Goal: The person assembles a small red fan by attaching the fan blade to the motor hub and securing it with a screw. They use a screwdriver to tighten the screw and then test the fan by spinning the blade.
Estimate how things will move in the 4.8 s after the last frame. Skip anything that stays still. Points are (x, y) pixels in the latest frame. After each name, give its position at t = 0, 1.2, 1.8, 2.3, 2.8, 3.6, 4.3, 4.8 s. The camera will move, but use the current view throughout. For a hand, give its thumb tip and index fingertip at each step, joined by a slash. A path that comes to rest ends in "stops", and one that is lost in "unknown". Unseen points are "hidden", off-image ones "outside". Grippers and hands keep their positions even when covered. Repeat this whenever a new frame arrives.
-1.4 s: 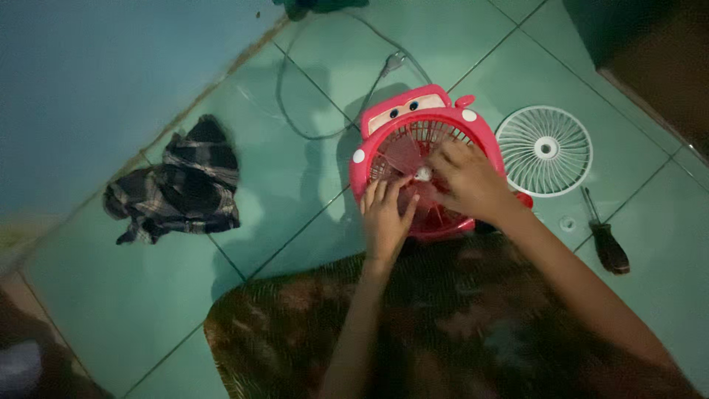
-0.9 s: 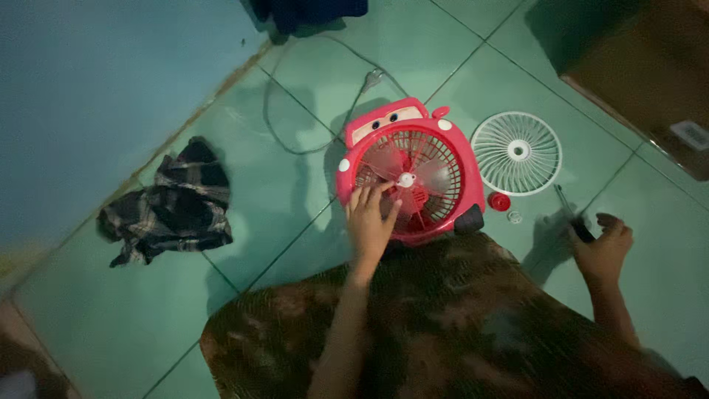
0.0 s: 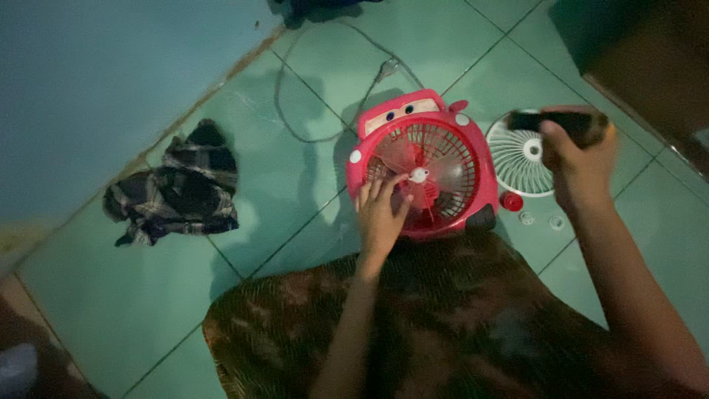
black and orange screwdriver: (543, 122) (434, 129) (441, 127) (488, 127) (557, 163) (570, 167) (578, 179) (564, 177)
small metal screw: hidden hidden hidden (416, 182) (453, 211) (466, 215) (462, 219) (456, 213)
left hand: (412, 197)/(402, 175) (412, 197)/(404, 177) (419, 197)/(403, 175) (414, 192)/(410, 180) (446, 217)/(447, 206) (462, 226)/(458, 210) (457, 231)/(451, 219) (450, 228)/(449, 209)
right hand: (543, 125)/(550, 123) (416, 143)/(435, 132) (427, 136)/(445, 127) (504, 103)/(492, 124) (587, 147)/(545, 173) (608, 145)/(564, 174) (599, 172)/(568, 167) (603, 171)/(563, 175)

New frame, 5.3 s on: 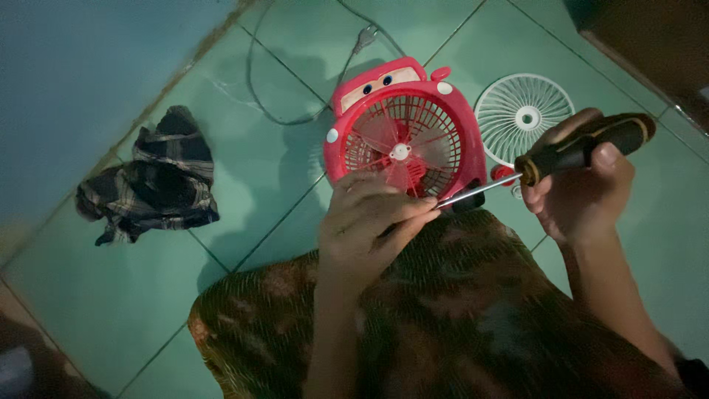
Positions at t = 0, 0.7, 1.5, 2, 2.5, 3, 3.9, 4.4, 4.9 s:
black and orange screwdriver: (548, 163) (507, 133) (415, 103) (407, 108) (402, 115) (393, 120) (405, 111) (389, 119) (401, 131)
small metal screw: (436, 205) (402, 177) hidden hidden hidden hidden hidden hidden hidden
left hand: (437, 216)/(423, 202) (410, 196)/(394, 158) (396, 168)/(381, 153) (394, 170)/(377, 143) (394, 166)/(357, 130) (397, 168)/(367, 133) (398, 168)/(365, 134) (397, 168)/(369, 134) (402, 169)/(375, 135)
right hand: (601, 144)/(553, 160) (532, 121)/(505, 132) (398, 118)/(415, 92) (393, 122)/(409, 100) (392, 134)/(404, 102) (379, 140)/(390, 106) (377, 130)/(385, 107) (400, 117)/(392, 96) (397, 133)/(410, 96)

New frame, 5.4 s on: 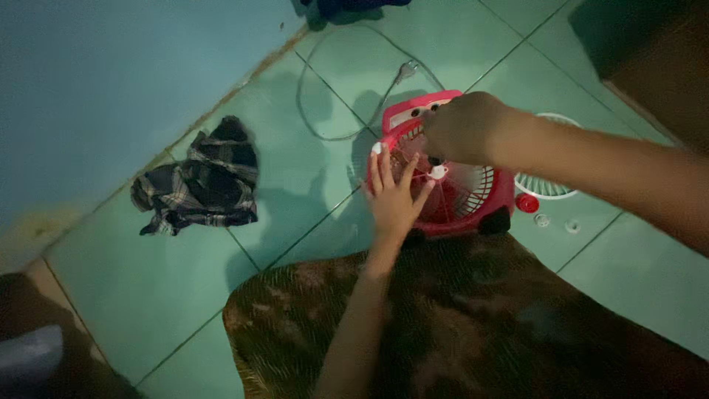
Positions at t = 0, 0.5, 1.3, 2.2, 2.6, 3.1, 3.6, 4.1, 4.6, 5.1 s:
black and orange screwdriver: (435, 157) (441, 153) (451, 146) (441, 146) (429, 150) (433, 149) (431, 144) (428, 155) stops
left hand: (433, 184)/(414, 155) (434, 183)/(410, 155) (432, 187)/(406, 160) (430, 181)/(408, 154) (430, 182)/(412, 173) stops
right hand: (439, 154)/(431, 146) (459, 165)/(457, 146) (458, 170)/(465, 117) (434, 153)/(453, 115) (436, 160)/(423, 109) (432, 147)/(448, 121) (425, 159)/(430, 98) (437, 159)/(427, 107) (423, 156)/(441, 146) (438, 162)/(429, 109)

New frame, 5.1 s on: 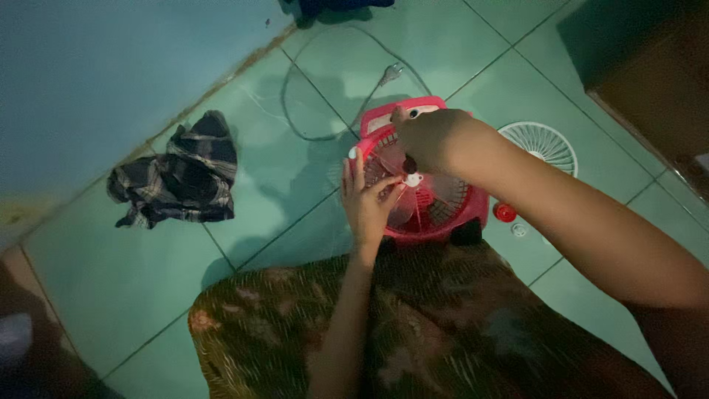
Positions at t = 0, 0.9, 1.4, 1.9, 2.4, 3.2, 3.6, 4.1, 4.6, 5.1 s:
right hand: (416, 171)/(411, 116) (401, 177)/(404, 131) (416, 176)/(412, 140) (390, 158)/(406, 114) (413, 154)/(407, 114) (409, 155)/(415, 125) (391, 147)/(406, 113) (409, 164)/(399, 118) (410, 159)/(424, 137) (431, 158)/(410, 115)

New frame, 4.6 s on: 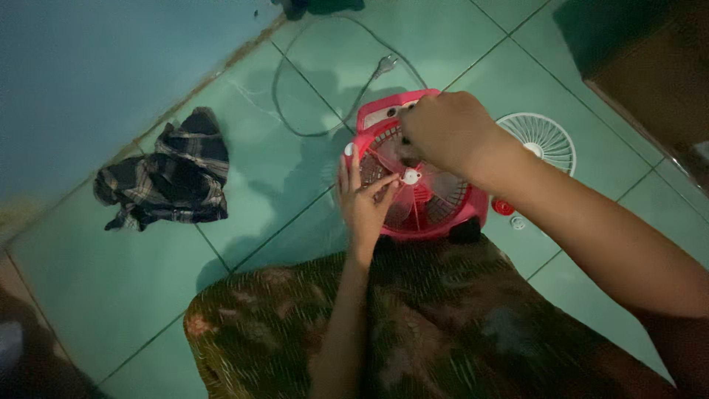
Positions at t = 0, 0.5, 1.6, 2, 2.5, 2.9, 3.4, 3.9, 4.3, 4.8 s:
left hand: (398, 181)/(394, 174) (400, 182)/(395, 174) (401, 182)/(395, 174) (398, 184)/(398, 174) (389, 187)/(395, 174) (386, 186)/(394, 174) (387, 188)/(392, 174) (390, 187)/(395, 171) (408, 186)/(377, 157) (417, 214)/(364, 154)
right hand: (406, 155)/(420, 131) (428, 153)/(405, 108) (404, 147)/(415, 112) (414, 160)/(404, 111) (421, 158)/(412, 96) (407, 144)/(412, 118) (409, 160)/(415, 110) (404, 157)/(399, 122) (412, 171)/(433, 141) (428, 157)/(424, 130)

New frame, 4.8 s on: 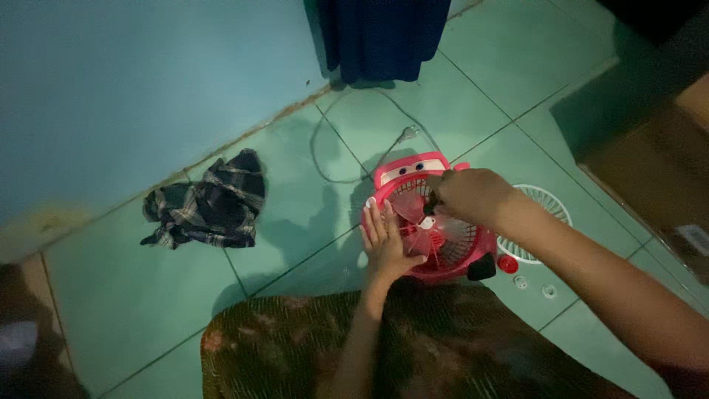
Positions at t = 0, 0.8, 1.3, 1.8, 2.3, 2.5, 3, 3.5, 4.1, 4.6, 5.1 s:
black and orange screwdriver: (431, 203) (436, 208) (436, 207) (431, 203) (438, 216) (434, 213) (429, 207) (438, 204) (442, 205) (435, 201) (437, 188)
left hand: (427, 261)/(383, 202) (421, 239)/(405, 203) (417, 239)/(407, 208) (423, 242)/(402, 215) (426, 249)/(404, 207) (421, 253)/(411, 209) (420, 250)/(411, 207) (424, 249)/(412, 204) (424, 248)/(413, 203) (421, 249)/(408, 203) (420, 244)/(403, 200)
right hand: (442, 207)/(439, 185) (455, 210)/(430, 170) (436, 213)/(449, 209) (418, 194)/(448, 199) (454, 224)/(441, 201) (457, 212)/(436, 193) (440, 220)/(440, 201) (448, 208)/(448, 177) (458, 218)/(449, 192) (439, 210)/(448, 202) (444, 197)/(461, 177)

